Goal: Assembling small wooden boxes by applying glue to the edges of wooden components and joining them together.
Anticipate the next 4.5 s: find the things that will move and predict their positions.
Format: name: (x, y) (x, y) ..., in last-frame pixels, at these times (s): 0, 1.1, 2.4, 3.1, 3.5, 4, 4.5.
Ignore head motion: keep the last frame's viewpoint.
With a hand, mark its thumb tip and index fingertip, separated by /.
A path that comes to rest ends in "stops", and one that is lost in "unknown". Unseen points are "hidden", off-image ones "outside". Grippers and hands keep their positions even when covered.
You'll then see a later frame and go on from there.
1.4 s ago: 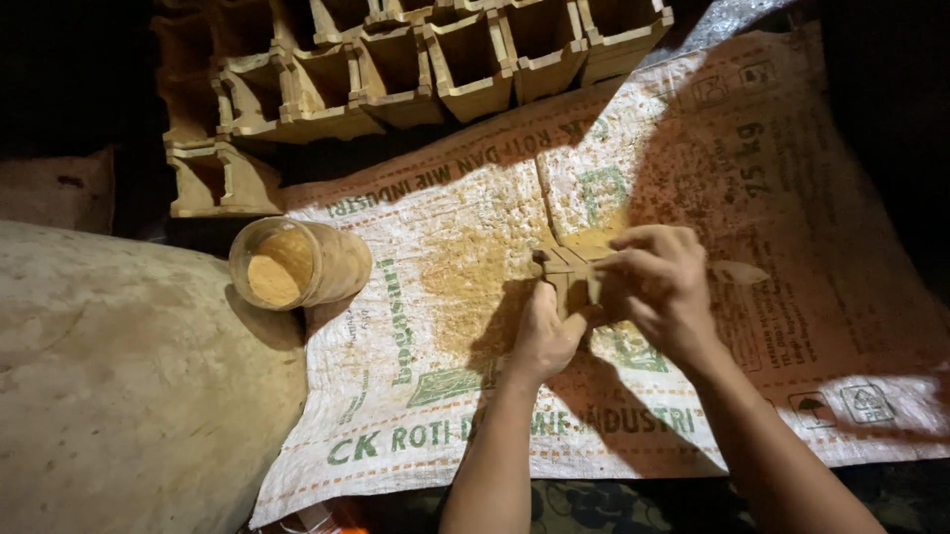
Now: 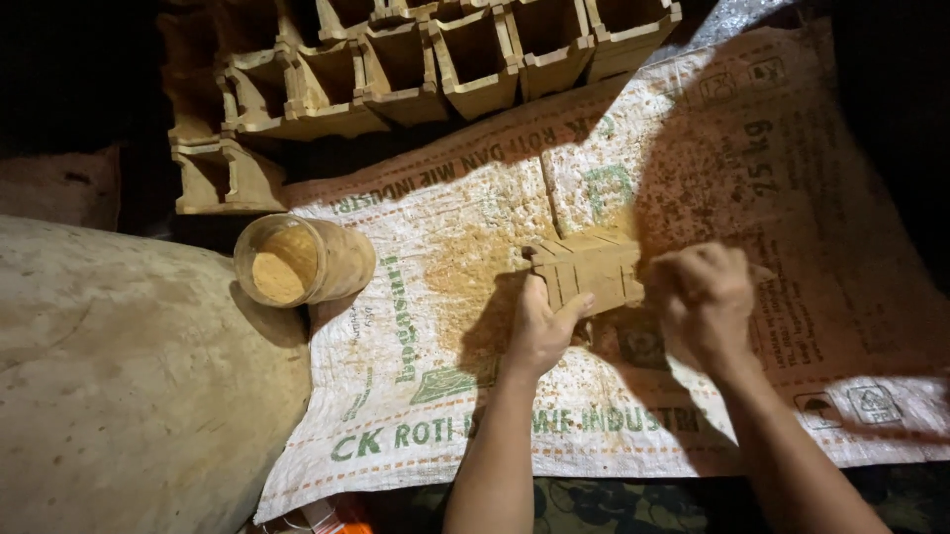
left hand: (587, 302)/(568, 284) (574, 326)/(574, 313) (586, 308)/(570, 295) (582, 326)/(579, 311) (585, 307)/(569, 287) (586, 288)/(566, 283) (570, 313)/(568, 303)
right hand: (661, 274)/(656, 274) (591, 255)/(597, 244) (625, 275)/(640, 232) (589, 271)/(583, 233) (650, 226)/(644, 216) (646, 282)/(643, 279) (583, 259)/(587, 258)

